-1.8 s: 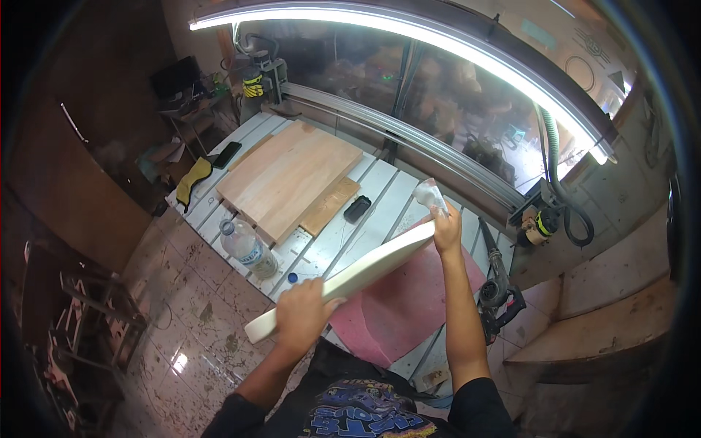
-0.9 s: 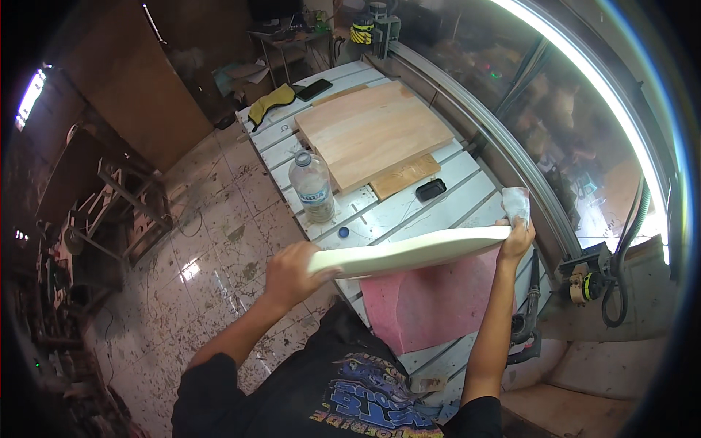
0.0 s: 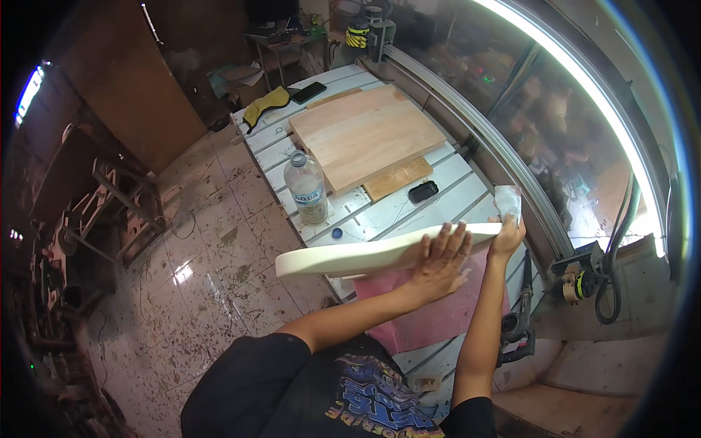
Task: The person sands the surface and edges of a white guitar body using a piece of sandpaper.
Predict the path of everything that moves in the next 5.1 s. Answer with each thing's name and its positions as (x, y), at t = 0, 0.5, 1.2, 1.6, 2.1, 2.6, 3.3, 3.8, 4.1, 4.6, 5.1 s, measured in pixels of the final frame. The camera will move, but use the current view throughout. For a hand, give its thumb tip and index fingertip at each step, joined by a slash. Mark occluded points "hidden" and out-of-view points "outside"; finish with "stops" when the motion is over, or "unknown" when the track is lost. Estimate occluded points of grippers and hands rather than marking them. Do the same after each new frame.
white guitar body: (389, 254) (393, 253) (389, 252) (390, 254) (394, 264) (410, 257) (418, 254) (441, 281) (453, 292) (459, 298) (459, 294)
piece of sandpaper: (507, 201) (508, 206) (505, 204) (510, 206) (515, 222) (508, 220) (507, 213) (527, 290) (499, 311) (485, 324) (474, 325)
left hand: (462, 274)/(461, 234) (337, 291)/(284, 266) (445, 278)/(445, 244) (338, 292)/(305, 266) (316, 278)/(296, 262) (399, 268)/(398, 246) (459, 260)/(448, 234) (463, 301)/(474, 282) (456, 300)/(474, 283) (437, 293)/(466, 276) (441, 297)/(456, 276)
right hand: (509, 215)/(502, 203) (508, 218)/(502, 205) (504, 215)/(500, 205) (509, 219)/(504, 208) (514, 237)/(508, 225) (506, 231)/(503, 219) (503, 226)/(497, 213) (521, 301)/(521, 285) (493, 330)/(512, 311) (472, 326)/(489, 309) (472, 332)/(492, 312)

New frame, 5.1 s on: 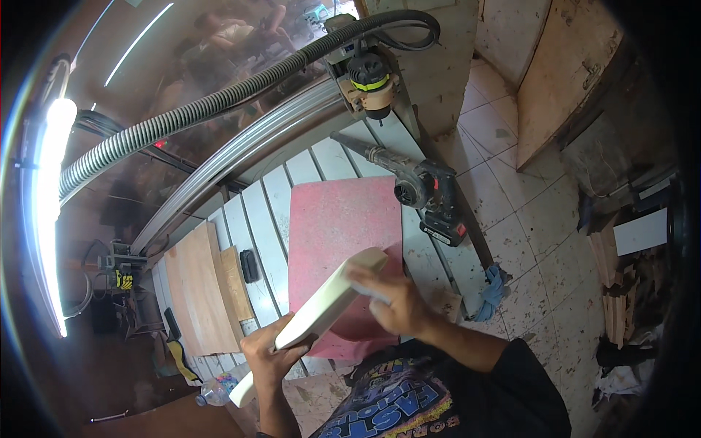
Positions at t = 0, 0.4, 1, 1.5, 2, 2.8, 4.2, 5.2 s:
white guitar body: (318, 312) (324, 325) (333, 331) (338, 329) (341, 340) (337, 339) (320, 331) (324, 319)
piece of sandpaper: (367, 288) (380, 281) (388, 276) (398, 275) (404, 273) (382, 307) (358, 302) (384, 270)
left hand: (313, 338)/(293, 319) (325, 346)/(305, 329) (330, 355)/(311, 335) (336, 364)/(320, 343) (349, 377)/(337, 355) (336, 362)/(321, 345) (327, 345)/(305, 327) (307, 333)/(288, 313)
right hand: (380, 286)/(357, 262) (383, 287)/(364, 261) (399, 285)/(370, 265) (406, 288)/(374, 274) (420, 283)/(386, 275) (408, 307)/(376, 288) (383, 305)/(366, 279) (365, 293)/(374, 262)

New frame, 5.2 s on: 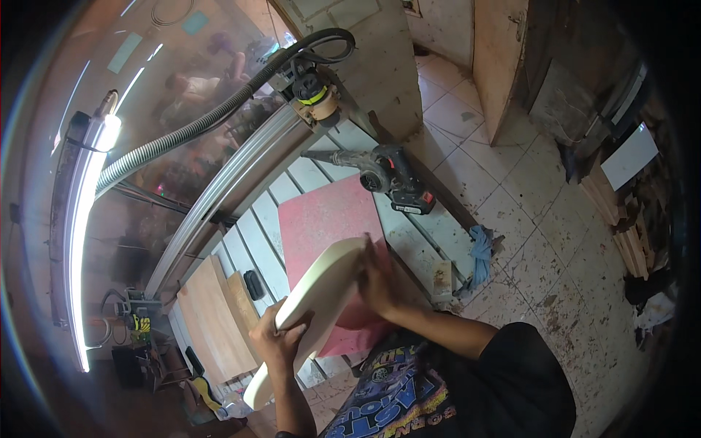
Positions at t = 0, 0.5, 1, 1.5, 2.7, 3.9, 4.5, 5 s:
white guitar body: (318, 301) (311, 302) (313, 302) (314, 303) (308, 302) (304, 325) (301, 322) (300, 316)
piece of sandpaper: (366, 250) (302, 277) (345, 251) (366, 244) (322, 259) (292, 302) (288, 299) (293, 275)
left hand: (304, 317)/(285, 301) (301, 308)/(281, 295) (303, 310)/(284, 296) (305, 309)/(284, 298) (299, 304)/(277, 296) (301, 301)/(282, 292) (299, 301)/(277, 288) (299, 298)/(276, 287)
right hand: (355, 276)/(355, 244) (328, 295)/(313, 266) (348, 272)/(331, 246) (366, 262)/(360, 233) (344, 277)/(327, 243) (326, 296)/(293, 286) (316, 299)/(279, 289) (316, 287)/(286, 270)

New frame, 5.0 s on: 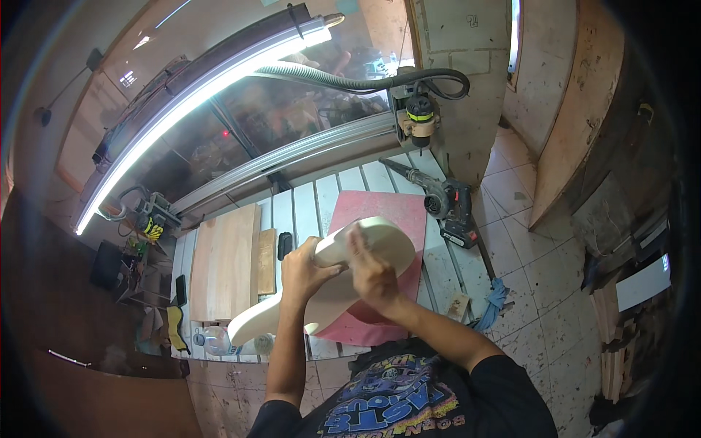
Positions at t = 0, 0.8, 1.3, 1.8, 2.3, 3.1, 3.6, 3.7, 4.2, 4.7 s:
white guitar body: (332, 283) (336, 285) (340, 285) (353, 280) (348, 284) (354, 297) (360, 294) (357, 297) (360, 288) (358, 287)
piece of sandpaper: (348, 241) (346, 248) (375, 253) (418, 249) (405, 255) (407, 259) (422, 259) (411, 265) (422, 255) (414, 258)
left hand: (339, 266)/(324, 248) (345, 269)/(325, 253) (356, 281)/(335, 268) (355, 282)/(338, 267) (355, 283)/(339, 268) (369, 295)/(351, 281) (371, 295)/(354, 281) (369, 295)/(353, 282) (361, 291)/(345, 276) (359, 294)/(343, 280)
right hand: (360, 262)/(347, 233) (363, 265)/(343, 238) (391, 263)/(379, 236) (414, 263)/(409, 238) (412, 258)/(403, 230) (414, 278)/(403, 251) (420, 272)/(410, 244) (418, 274)/(406, 245) (420, 265)/(412, 242) (416, 271)/(408, 252)

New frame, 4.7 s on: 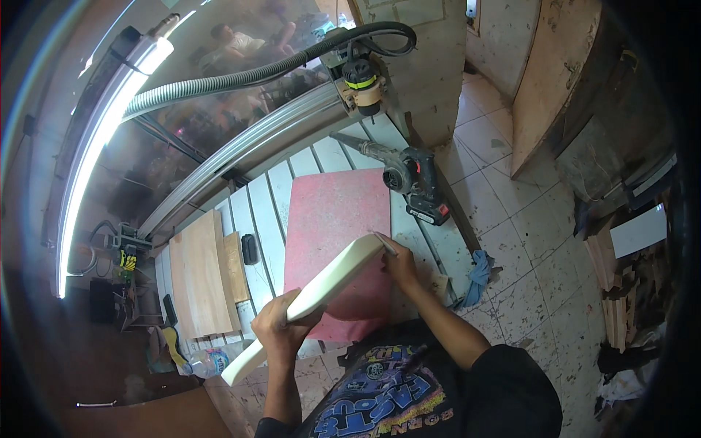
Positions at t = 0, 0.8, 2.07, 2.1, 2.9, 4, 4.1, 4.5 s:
white guitar body: (318, 296) (313, 300) (318, 292) (318, 292) (316, 273) (331, 254) (334, 250) (336, 242)
piece of sandpaper: (383, 242) (353, 264) (385, 251) (376, 253) hidden hidden hidden hidden
left hand: (320, 303)/(300, 292) (322, 306)/(303, 296) (320, 300)/(298, 288) (319, 301)/(297, 289) (294, 306)/(264, 293) (298, 318)/(261, 303) (298, 318)/(262, 300) (301, 305)/(284, 285)
right hand: (387, 256)/(375, 236) (382, 276)/(359, 252) (388, 260)/(374, 236) (386, 262)/(371, 238) (410, 218)/(398, 216) (418, 161)/(400, 156) (417, 162)/(401, 157) (418, 161)/(403, 161)

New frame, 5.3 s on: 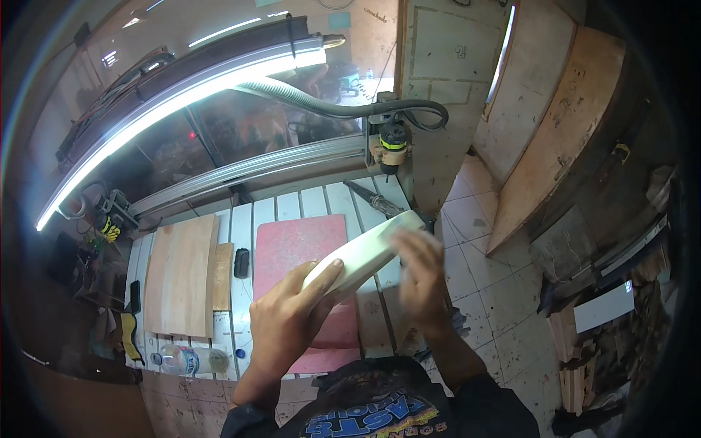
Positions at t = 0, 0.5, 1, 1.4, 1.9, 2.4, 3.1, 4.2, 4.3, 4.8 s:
white guitar body: (350, 265) (350, 267) (359, 268) (368, 261) (363, 266) (365, 266) (366, 268) (357, 261) (358, 257) (350, 261)
piece of sandpaper: (396, 238) (391, 237) (387, 240) (356, 269) (388, 252) (419, 218) (413, 224) (407, 219) (355, 262) (370, 243)
left hand: (331, 297)/(338, 264) (329, 304)/(336, 271) (332, 308)/(327, 269) (334, 307)/(323, 270) (333, 306)/(324, 268) (334, 307)/(327, 269) (328, 307)/(320, 268) (330, 306)/(318, 266) (329, 306)/(318, 265) (326, 302)/(315, 262)
right hand: (415, 265)/(400, 235) (404, 267)/(385, 243) (404, 267)/(384, 245) (393, 280)/(373, 261) (401, 275)/(382, 257) (418, 254)/(402, 235) (406, 254)/(393, 233) (402, 257)/(387, 235) (382, 278)/(362, 257) (394, 259)/(375, 243)

